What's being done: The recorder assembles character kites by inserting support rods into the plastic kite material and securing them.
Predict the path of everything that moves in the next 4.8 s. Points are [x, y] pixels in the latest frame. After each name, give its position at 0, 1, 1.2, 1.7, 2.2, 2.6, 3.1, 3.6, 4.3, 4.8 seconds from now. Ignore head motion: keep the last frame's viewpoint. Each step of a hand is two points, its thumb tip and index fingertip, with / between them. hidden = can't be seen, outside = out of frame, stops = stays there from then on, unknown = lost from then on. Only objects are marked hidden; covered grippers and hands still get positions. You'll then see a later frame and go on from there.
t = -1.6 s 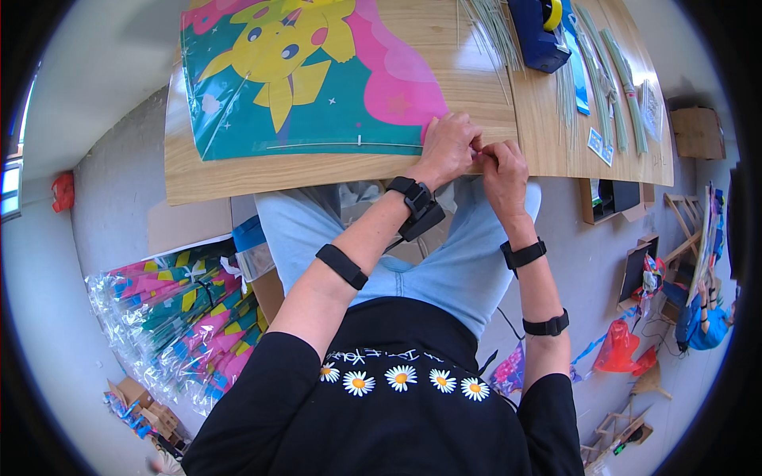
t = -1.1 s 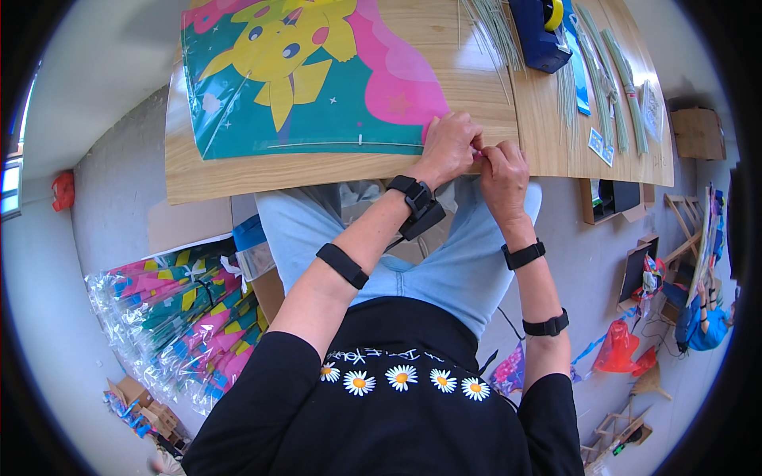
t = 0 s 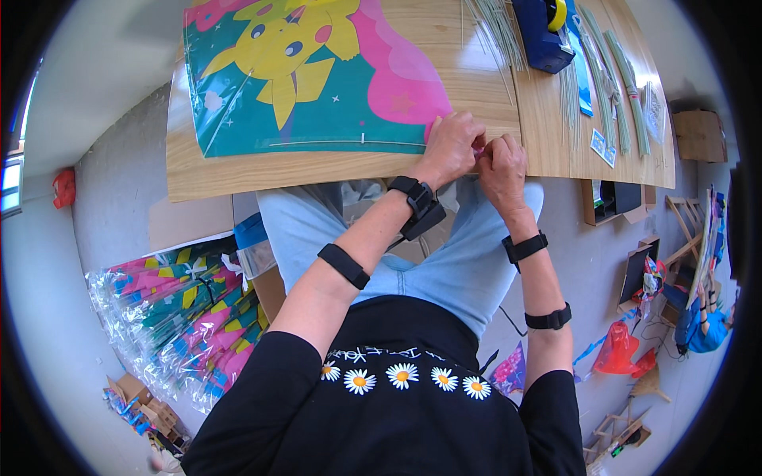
left hand: [475, 148]/[476, 148] [477, 147]/[477, 142] [476, 147]/[476, 141] [475, 144]/[477, 140] [458, 139]/[467, 133] [360, 197]/[361, 159] [367, 197]/[351, 141] [296, 197]/[269, 143] [346, 205]/[333, 144] [359, 204]/[345, 138]
right hand: [486, 154]/[489, 152] [486, 150]/[489, 152] [486, 150]/[489, 152] [487, 151]/[490, 152] [493, 161]/[503, 152] [391, 194]/[405, 142] [374, 190]/[382, 139] [382, 194]/[388, 140] [388, 200]/[400, 141] [399, 189]/[425, 136]

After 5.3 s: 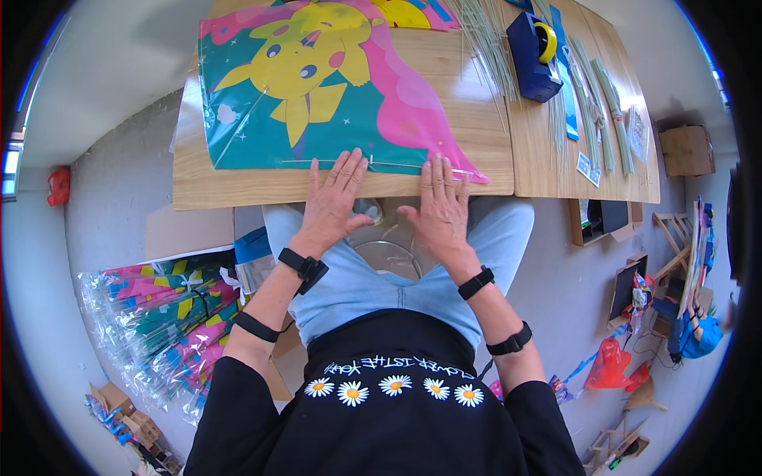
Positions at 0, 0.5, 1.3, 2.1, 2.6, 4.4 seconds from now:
small piece of clear tape: hidden hidden hidden hidden [548, 73] [460, 104]
right hand: [402, 210]/[431, 163] [436, 214]/[466, 170] unknown

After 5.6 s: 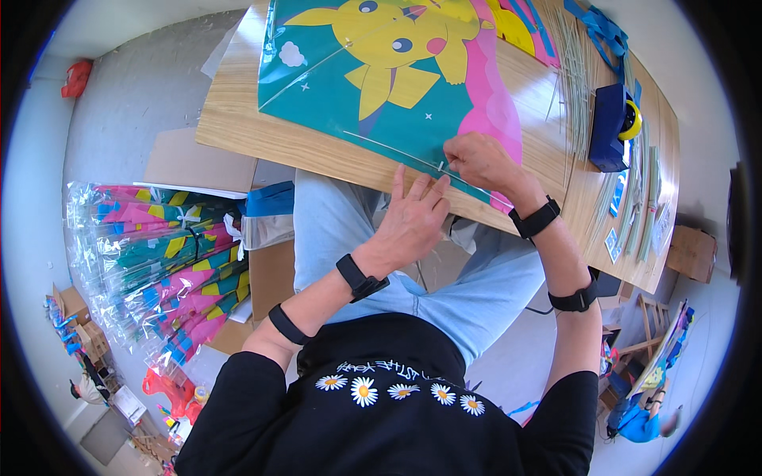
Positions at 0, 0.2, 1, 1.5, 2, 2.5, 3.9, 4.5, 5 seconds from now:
small piece of clear tape: hidden hidden hidden hidden [617, 150] [618, 161] [602, 168] [455, 166] [443, 159]
left hand: [435, 230]/[439, 208] [437, 229]/[443, 206] [437, 231]/[442, 206] [432, 233]/[437, 206] [433, 237]/[438, 211] [433, 236]/[440, 211] [435, 232]/[440, 207] [411, 236]/[413, 211] [425, 235]/[422, 214]
right hand: [456, 163]/[458, 160] [454, 162]/[456, 159] [446, 168]/[462, 164] [601, 148]/[610, 155] [620, 147]/[618, 152] [617, 168]/[611, 167] [602, 171]/[600, 174] [465, 164]/[469, 160] [456, 157]/[455, 157]

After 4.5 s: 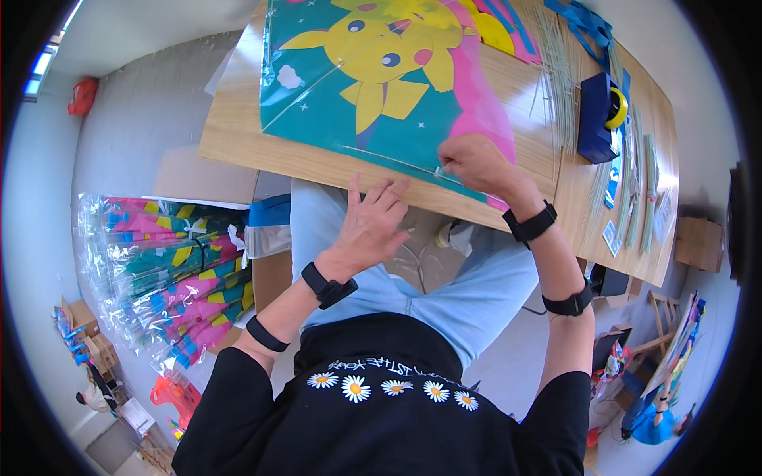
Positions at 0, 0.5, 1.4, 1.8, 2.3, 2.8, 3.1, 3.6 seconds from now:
left hand: [402, 238]/[402, 213] [416, 235]/[411, 215] [423, 225]/[426, 202] [425, 227]/[429, 202] [422, 223]/[427, 199] [360, 176]/[351, 140] [328, 153]/[299, 115] [326, 165]/[296, 123]
right hand: [450, 165]/[454, 161] [443, 159]/[441, 159] [440, 158]/[439, 158] [449, 130]/[460, 123] [436, 161]/[447, 161] [448, 205]/[461, 173] [442, 207]/[458, 174] [436, 217]/[454, 182]

